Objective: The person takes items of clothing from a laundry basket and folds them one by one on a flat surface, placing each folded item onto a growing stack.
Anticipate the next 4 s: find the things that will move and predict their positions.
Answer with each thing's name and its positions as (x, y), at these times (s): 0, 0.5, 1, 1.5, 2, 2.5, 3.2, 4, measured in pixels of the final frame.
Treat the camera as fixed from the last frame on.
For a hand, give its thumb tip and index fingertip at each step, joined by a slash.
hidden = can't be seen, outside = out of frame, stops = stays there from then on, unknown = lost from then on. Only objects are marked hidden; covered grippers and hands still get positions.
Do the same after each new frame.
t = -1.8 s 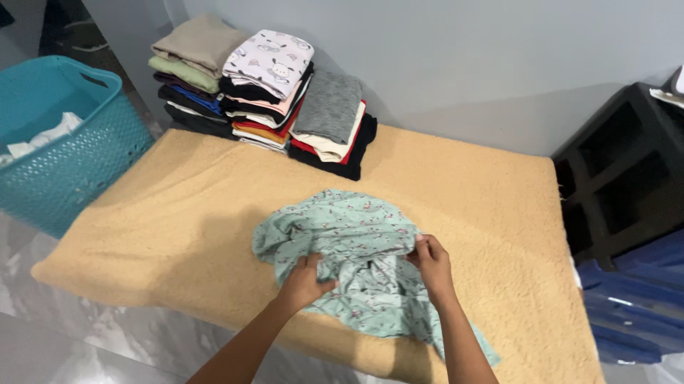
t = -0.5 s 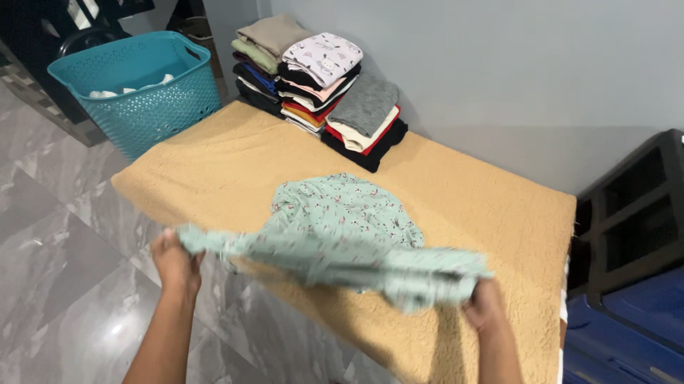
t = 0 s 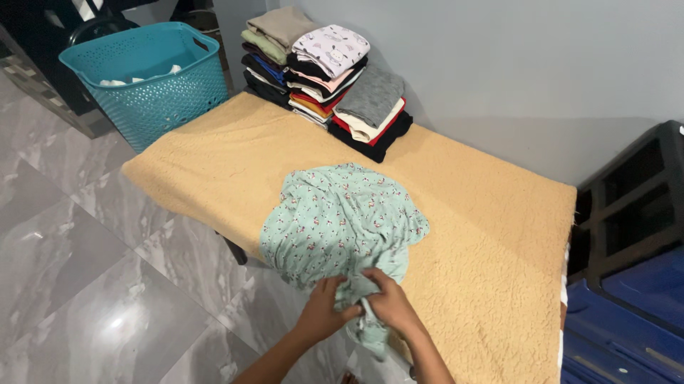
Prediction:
mint green floral garment: (344, 235) (330, 258) (320, 233) (322, 225) (342, 141) (334, 206) (449, 130) (395, 228)
left hand: (352, 309)/(342, 279) (205, 295)/(199, 282) (198, 246)/(221, 241) (219, 242)/(247, 244) (188, 121)/(214, 104) (237, 226)/(261, 223) (357, 70)/(380, 69) (314, 176)/(323, 167)
right hand: (367, 296)/(362, 271) (445, 304)/(440, 288) (422, 243)/(395, 243) (419, 213)/(402, 210) (476, 98)/(461, 73) (421, 232)/(406, 223) (635, 151)/(623, 126) (487, 307)/(483, 294)

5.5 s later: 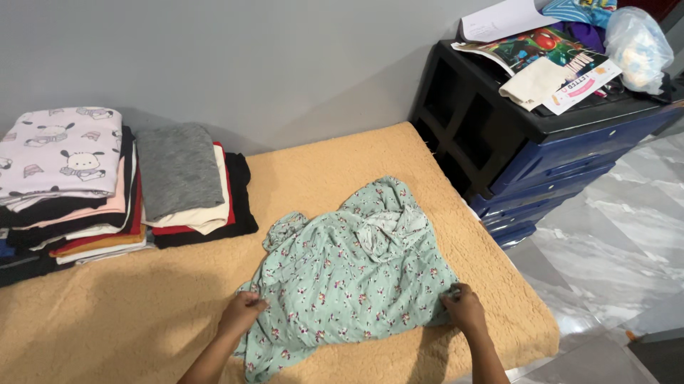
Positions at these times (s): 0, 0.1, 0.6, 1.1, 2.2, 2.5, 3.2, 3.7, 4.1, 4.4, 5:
mint green floral garment: (347, 283) (346, 281) (346, 281) (338, 268) (340, 68) (377, 101) (346, 217) (388, 92) (353, 245) (348, 298) (353, 286)
left hand: (269, 300)/(256, 297) (266, 299)/(256, 299) (253, 279)/(252, 283) (252, 253)/(270, 259) (172, 10)/outside (185, 141)/(202, 136) (246, 208)/(256, 206) (214, 132)/(222, 110) (197, 299)/(204, 282) (189, 377)/(208, 361) (234, 295)/(241, 295)
right hand: (438, 293)/(454, 283) (439, 294)/(454, 287) (459, 280)/(466, 281) (466, 272)/(456, 271) (624, 20)/outside (545, 153)/(529, 135) (459, 208)/(444, 211) (569, 132)/(550, 108) (525, 332)/(516, 320) outside (493, 306)/(485, 309)

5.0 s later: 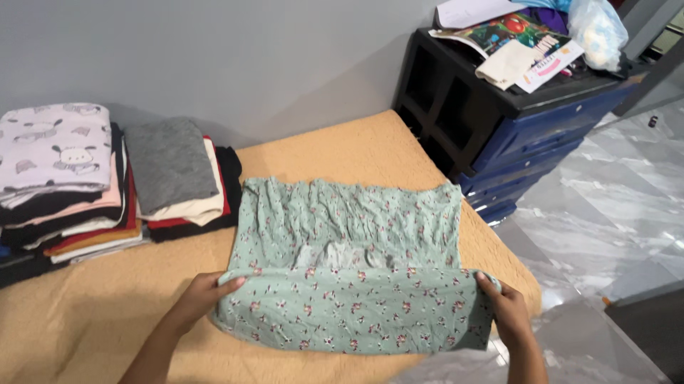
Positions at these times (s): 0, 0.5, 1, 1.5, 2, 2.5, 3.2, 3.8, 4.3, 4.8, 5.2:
mint green floral garment: (353, 269) (352, 262) (349, 263) (348, 268) (346, 262) (354, 223) (348, 214) (346, 198) (256, 218) (267, 309) (266, 316)
left hand: (240, 283)/(245, 283) (263, 268)/(252, 263) (254, 308)/(253, 301) (231, 318)/(231, 292) (235, 321)/(240, 305) (257, 198)/(254, 200) (285, 185)/(269, 167) (244, 193)/(238, 185) (123, 231)/(114, 217) outside/(160, 379) (188, 330)/(184, 319)
right hand: (483, 278)/(476, 283) (455, 278)/(461, 280) (448, 340)/(458, 325) (483, 354)/(483, 341) (485, 338)/(482, 327) (468, 203)/(462, 209) (430, 196)/(461, 190) (446, 188)/(444, 190) (369, 180)/(370, 173) (404, 277)/(388, 285) (370, 290)/(377, 277)

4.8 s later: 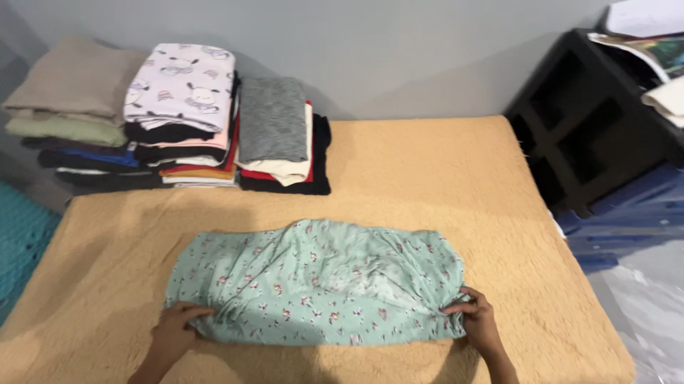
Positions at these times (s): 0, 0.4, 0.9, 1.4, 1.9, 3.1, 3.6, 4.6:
mint green floral garment: (317, 286) (318, 293) (323, 294) (312, 295) (294, 290) (265, 289) (220, 294) (258, 277)
left hand: (193, 333)/(211, 314) (247, 281)/(245, 269) (282, 291)/(279, 289) (352, 281)/(352, 274) (360, 304)/(368, 294) (300, 309)/(301, 285) (191, 286)/(213, 287) (242, 257)/(259, 262)
right hand: (466, 303)/(445, 305) (426, 303)/(437, 293) (432, 316)/(417, 307) (446, 300)/(470, 296) (426, 303)/(438, 296) (339, 313)/(359, 302) (206, 335)/(223, 311) (297, 281)/(296, 275)

